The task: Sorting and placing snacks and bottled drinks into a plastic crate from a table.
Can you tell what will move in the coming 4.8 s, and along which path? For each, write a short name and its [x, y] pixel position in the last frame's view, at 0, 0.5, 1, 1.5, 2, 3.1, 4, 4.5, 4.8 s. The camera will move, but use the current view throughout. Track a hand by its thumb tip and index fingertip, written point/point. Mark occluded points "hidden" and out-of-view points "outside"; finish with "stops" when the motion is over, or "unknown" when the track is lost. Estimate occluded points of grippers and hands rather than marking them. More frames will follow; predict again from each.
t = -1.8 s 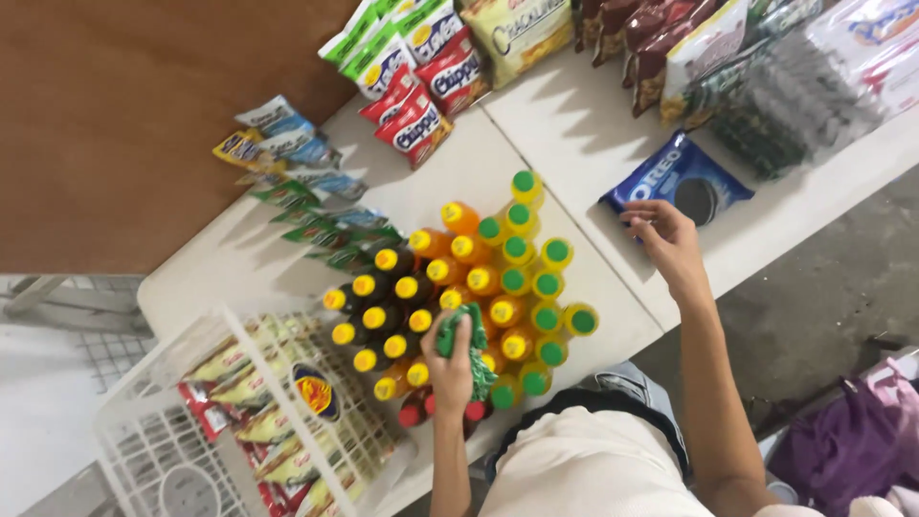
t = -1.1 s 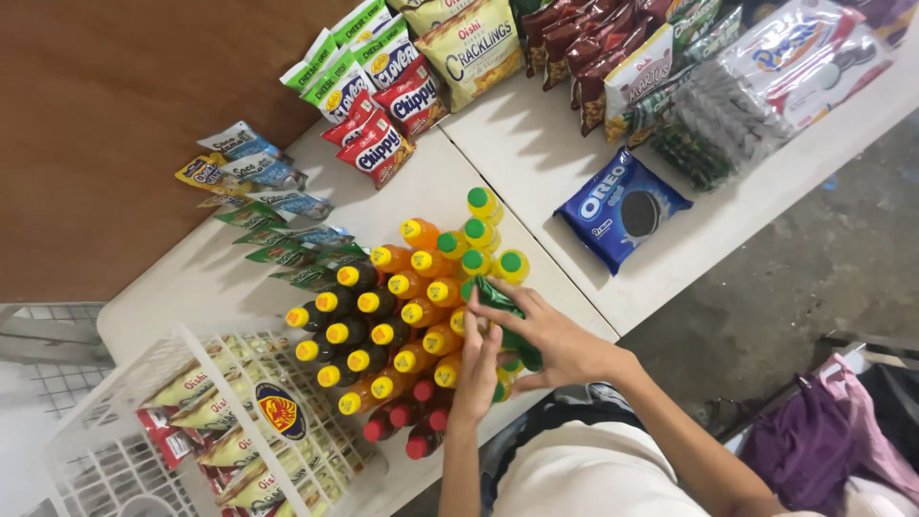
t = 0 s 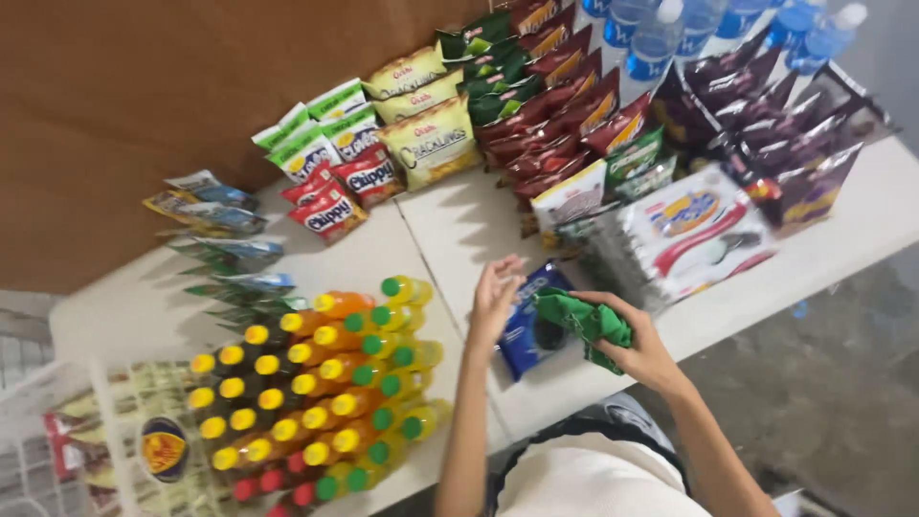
green cloth: [586, 322] [580, 294] [550, 194] [472, 334] outside [113, 510] outside outside [459, 352]
yellow Oishi Cracklings bag: [432, 144] [445, 139] [468, 208] [425, 411] outside outside outside stops
left hand: [516, 281]/[511, 262] [430, 150]/[424, 102] [467, 216]/[440, 214] [412, 430]/[368, 406] outside outside outside outside/[213, 503] [378, 275]/[393, 256]
right hand: [591, 354]/[575, 303] [606, 314]/[569, 271] [555, 228]/[544, 177] [486, 363]/[455, 342] outside outside/[100, 507] outside outside/[287, 480] [476, 346]/[477, 319]

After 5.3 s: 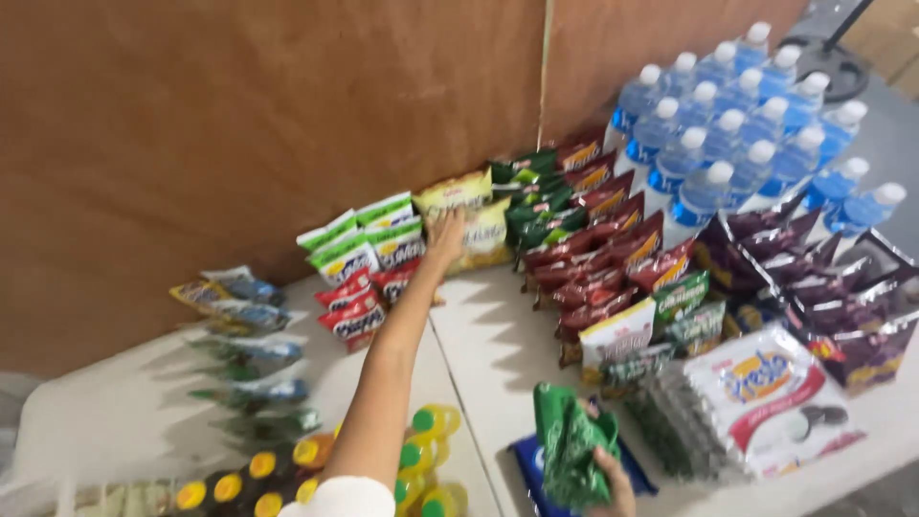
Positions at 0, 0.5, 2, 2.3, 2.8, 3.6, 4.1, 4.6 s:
green cloth: [572, 445] [580, 357] outside outside outside outside outside outside
yellow Oishi Cracklings bag: [475, 236] [471, 252] outside outside outside outside outside outside
left hand: [458, 235]/[460, 211] [462, 269]/[453, 223] outside outside outside outside outside outside
right hand: [600, 448]/[585, 429] [586, 358]/[591, 315] outside outside outside outside outside outside

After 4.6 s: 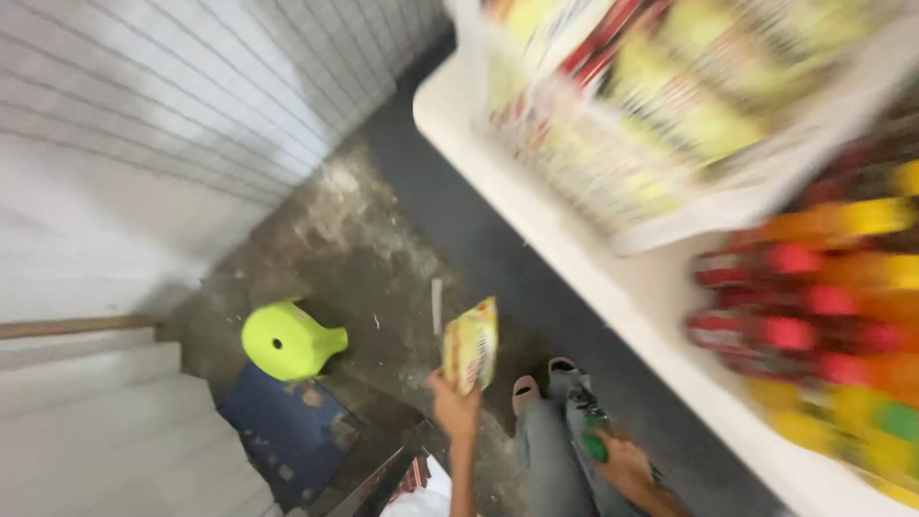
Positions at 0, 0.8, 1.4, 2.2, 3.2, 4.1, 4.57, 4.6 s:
green cloth: [593, 441] outside outside hidden outside outside outside outside
yellow Oishi Cracklings bag: [471, 346] [787, 226] [907, 85] [911, 282] outside outside outside outside
left hand: [475, 382]/[443, 369] [877, 387]/[857, 151] outside [895, 423]/outside outside outside outside outside
right hand: [596, 461]/[588, 428] outside outside outside outside outside outside outside

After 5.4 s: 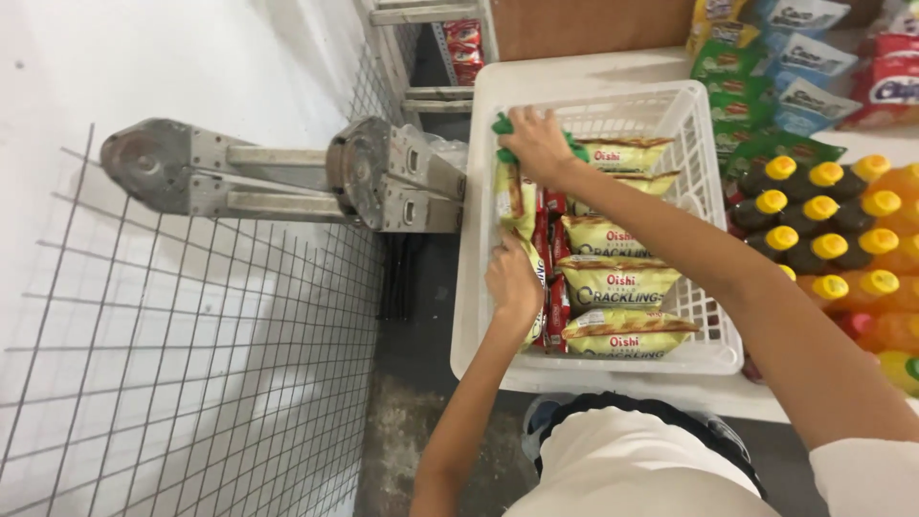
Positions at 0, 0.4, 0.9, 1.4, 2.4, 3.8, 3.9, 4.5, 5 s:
green cloth: [534, 138] [557, 106] [808, 236] outside outside outside outside outside outside
left hand: [515, 258]/[506, 237] [526, 267]/[528, 219] [665, 290]/[659, 213] outside outside outside outside outside outside
right hand: [524, 158]/[510, 145] [564, 134]/[544, 112] [770, 250]/[782, 207] outside outside outside outside outside outside

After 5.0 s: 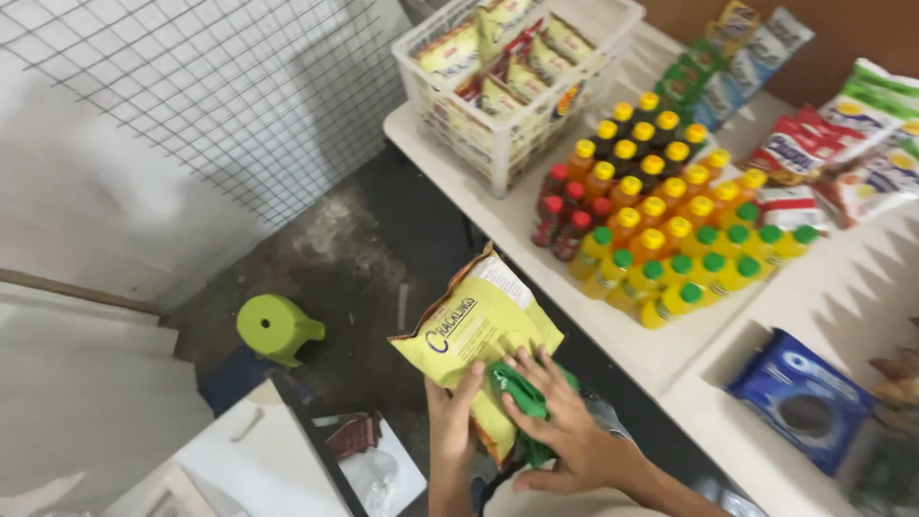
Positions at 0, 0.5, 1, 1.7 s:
green cloth: [528, 402] [481, 178] [519, 99] [536, 34]
yellow Oishi Cracklings bag: [477, 342] [438, 198] [457, 57] [494, 45]
left hand: [482, 374]/[462, 342] [445, 223]/[418, 169] [450, 102]/[450, 42] [456, 35]/outside
right hand: [517, 462]/[499, 398] [486, 177]/[486, 158] [518, 67]/[521, 75] [506, 46]/[532, 29]

